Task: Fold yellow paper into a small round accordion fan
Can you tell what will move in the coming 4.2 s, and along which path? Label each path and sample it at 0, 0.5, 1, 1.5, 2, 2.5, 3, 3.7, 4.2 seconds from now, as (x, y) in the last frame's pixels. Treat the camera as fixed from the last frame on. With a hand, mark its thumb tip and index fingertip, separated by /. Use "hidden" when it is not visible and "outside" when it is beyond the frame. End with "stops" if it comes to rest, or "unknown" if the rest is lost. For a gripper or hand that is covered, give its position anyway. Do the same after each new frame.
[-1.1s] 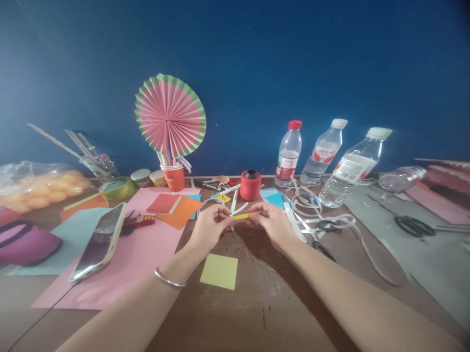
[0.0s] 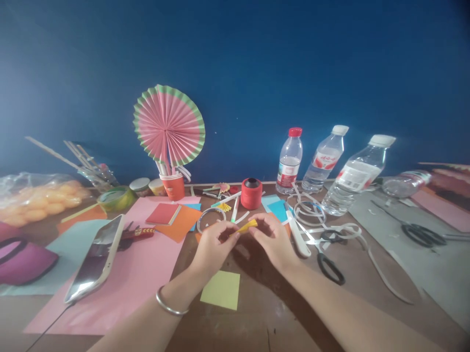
small yellow pleated paper: (248, 226) (248, 228) (241, 232) (242, 235) (238, 236) (239, 240) (241, 233) stops
right hand: (252, 228)/(250, 223) (248, 234)/(247, 237) (248, 238)/(240, 238) (245, 239)/(243, 245) (241, 246)/(241, 238) (241, 243)/(243, 246) (244, 238)/(245, 241) (244, 235)/(248, 240) (241, 239)/(244, 241)

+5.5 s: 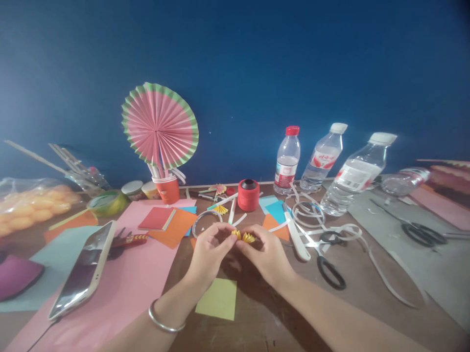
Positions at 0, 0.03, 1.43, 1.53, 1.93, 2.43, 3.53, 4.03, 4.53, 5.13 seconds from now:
right hand: (241, 241)/(241, 240) (242, 241)/(241, 239) (242, 241)/(241, 240) (242, 242)/(241, 240) (243, 240)/(241, 239) (245, 242)/(239, 239) (247, 240)/(243, 237) (246, 241)/(239, 233) (244, 244)/(243, 244) (242, 246)/(248, 254)

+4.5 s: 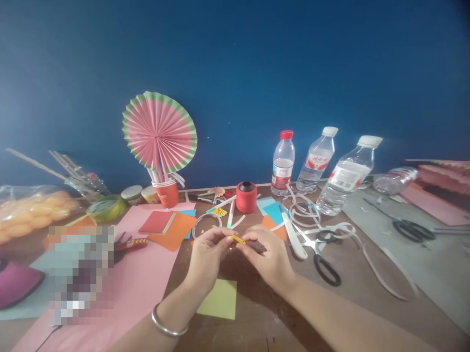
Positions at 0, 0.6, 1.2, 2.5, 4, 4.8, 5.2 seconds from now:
right hand: (243, 244)/(243, 244) (241, 247)/(247, 254) (244, 254)/(253, 270) (242, 237)/(241, 239) (245, 240)/(244, 233) (250, 237)/(242, 237) (245, 242)/(242, 243)

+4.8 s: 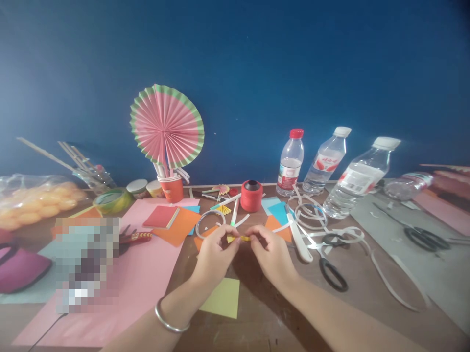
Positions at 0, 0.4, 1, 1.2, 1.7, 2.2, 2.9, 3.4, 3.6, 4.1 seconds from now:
small yellow pleated paper: (241, 239) (244, 240) (246, 243) (242, 244) (248, 247) (247, 252) (247, 253) (247, 246) (246, 244) (246, 240)
left hand: (238, 240)/(238, 239) (241, 242)/(240, 240) (237, 238)/(243, 238) (239, 235)/(240, 229) (242, 238)/(244, 240) (243, 241)/(245, 246) (241, 243)/(244, 246) (233, 242)/(236, 245) (233, 243)/(235, 245) (236, 242)/(240, 240)
right hand: (254, 236)/(246, 236) (249, 241)/(246, 242) (253, 239)/(250, 242) (251, 239)/(247, 240) (251, 239)/(250, 237) (252, 244)/(250, 244) (250, 244)/(250, 248) (242, 267)/(244, 233) (243, 252)/(244, 240) (249, 245)/(244, 242)

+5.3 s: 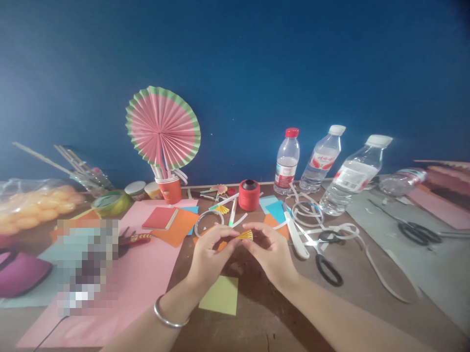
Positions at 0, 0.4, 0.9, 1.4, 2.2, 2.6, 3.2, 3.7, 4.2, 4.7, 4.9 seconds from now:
small yellow pleated paper: (246, 236) (244, 233) (241, 231) (233, 232) (236, 240) (235, 251) (257, 223) (250, 225) (244, 221) (224, 241) (229, 236)
left hand: (236, 240)/(239, 236) (237, 241)/(239, 236) (237, 238)/(238, 226) (235, 235)/(234, 230) (207, 220)/(206, 215) (200, 219)/(206, 216) (224, 239)/(230, 240) (227, 237)/(229, 245) (205, 211)/(206, 218) (215, 216)/(213, 220) (227, 224)/(227, 227)
right hand: (245, 240)/(244, 229) (247, 237)/(247, 225) (247, 235)/(247, 225) (249, 234)/(246, 233) (251, 237)/(246, 237) (246, 245)/(240, 244) (263, 224)/(261, 222) (260, 225)/(258, 222) (257, 221)/(252, 222) (236, 247)/(231, 243) (236, 248)/(229, 239)

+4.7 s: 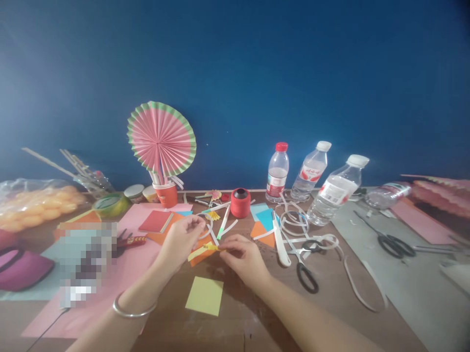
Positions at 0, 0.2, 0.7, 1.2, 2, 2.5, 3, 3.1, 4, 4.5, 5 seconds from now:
small yellow pleated paper: (212, 247) (218, 243) (218, 233) (221, 241) (224, 246) stops
left hand: (205, 224)/(204, 227) (216, 232)/(216, 234) (220, 238)/(216, 235) (221, 239)/(222, 242) (225, 243)/(224, 245) (225, 244)/(222, 246) (220, 244)/(220, 248) (219, 244)/(218, 248) (211, 230)/(216, 241) (223, 244)/(224, 250) (223, 244)/(223, 250)
right hand: (224, 253)/(219, 250) (223, 254)/(217, 246) (231, 245)/(224, 242) (231, 244)/(226, 240) (230, 247)/(231, 252) (228, 246)/(227, 252) stops

